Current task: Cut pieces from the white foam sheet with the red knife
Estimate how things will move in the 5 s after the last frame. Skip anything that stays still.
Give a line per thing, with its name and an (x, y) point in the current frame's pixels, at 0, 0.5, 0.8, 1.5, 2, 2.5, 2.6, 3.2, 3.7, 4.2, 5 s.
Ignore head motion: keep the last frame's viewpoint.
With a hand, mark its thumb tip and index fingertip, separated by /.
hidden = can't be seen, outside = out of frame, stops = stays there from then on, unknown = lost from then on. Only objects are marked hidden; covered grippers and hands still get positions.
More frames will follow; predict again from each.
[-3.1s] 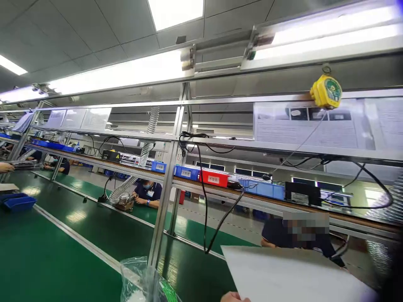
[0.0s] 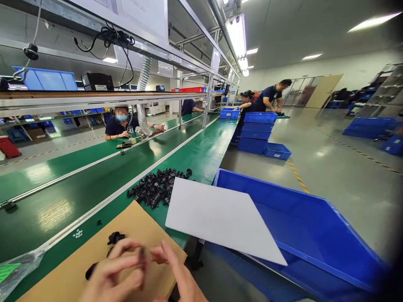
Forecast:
white foam sheet: (219, 217) (217, 217) (212, 215) (214, 215) (213, 213) (213, 209) (213, 209) (218, 207) stops
red utility knife: hidden (204, 219) (197, 220) (184, 221) (181, 218) (179, 218) (179, 218) (180, 216) (185, 217) (191, 219) (199, 221)
right hand: (157, 299)/(167, 244) (205, 223)/(200, 216) (193, 220)/(194, 223) (185, 221)/(183, 222) (182, 219)/(181, 220) (179, 218)/(184, 223) (179, 218)/(184, 223) (181, 217)/(187, 220) (186, 217)/(192, 221) (193, 218)/(200, 225) (201, 222)/(209, 228)

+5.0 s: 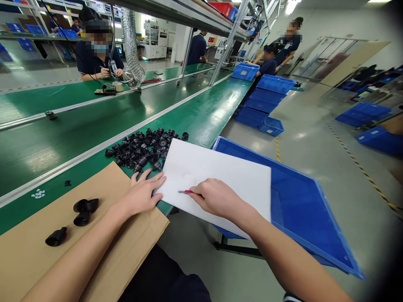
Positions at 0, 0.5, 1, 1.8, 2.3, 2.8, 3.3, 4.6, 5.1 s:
white foam sheet: (216, 182) (215, 181) (214, 187) (215, 170) (227, 169) (219, 176) (222, 179) (197, 167) (197, 167)
red utility knife: (189, 192) (195, 196) (203, 225) (217, 201) (195, 171) (167, 168) (177, 156) (185, 199) (181, 197)
right hand: (192, 194)/(199, 201) (199, 198)/(203, 204) (198, 220)/(201, 234) (207, 198)/(204, 212) (192, 175)/(186, 172) (153, 159)/(174, 167) (163, 147)/(179, 159) (189, 206)/(185, 197) (185, 206)/(182, 195)

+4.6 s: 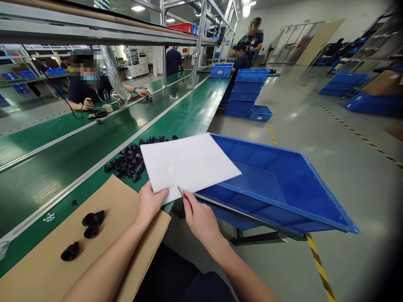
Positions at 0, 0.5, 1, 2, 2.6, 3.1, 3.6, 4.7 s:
white foam sheet: (188, 164) (187, 163) (186, 164) (186, 162) (186, 171) (184, 168) (239, 153) (196, 161)
red utility knife: (183, 195) (179, 194) (181, 193) (178, 191) (210, 209) (206, 201) (245, 186) (182, 203)
small white foam piece: hidden hidden hidden hidden hidden hidden (161, 198) (171, 195)
left hand: (167, 188)/(163, 182) (166, 189)/(163, 183) (166, 189)/(163, 183) (165, 186)/(157, 180) (178, 193)/(170, 183) (185, 202)/(182, 190) (169, 191)/(168, 192) (169, 189)/(172, 190)
right hand: (187, 201)/(183, 193) (184, 202)/(180, 192) (186, 201)/(182, 191) (186, 199)/(181, 193) (206, 193)/(199, 197) (194, 187)/(195, 194) (236, 167)/(232, 173) (184, 206)/(180, 199)

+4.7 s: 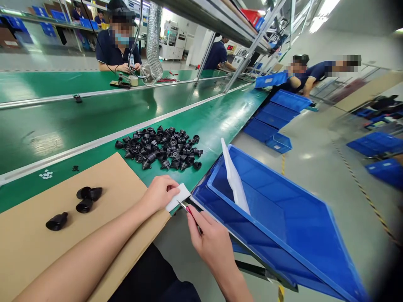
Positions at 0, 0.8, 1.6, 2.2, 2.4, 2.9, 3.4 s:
red utility knife: (190, 211) (180, 209) (191, 210) (187, 205) (184, 205) (189, 202) (190, 202)
left hand: (178, 190)/(181, 192) (173, 195)/(180, 191) (175, 196)/(183, 194) (176, 197)/(181, 197) (176, 197)/(180, 197) (175, 197)/(181, 198) (178, 196)/(188, 196)
right hand: (192, 216)/(188, 205) (185, 214)/(183, 207) (206, 215)/(195, 206) (198, 205)/(189, 201) (197, 206)/(188, 201) (199, 202)/(193, 201) (201, 204)/(196, 203)

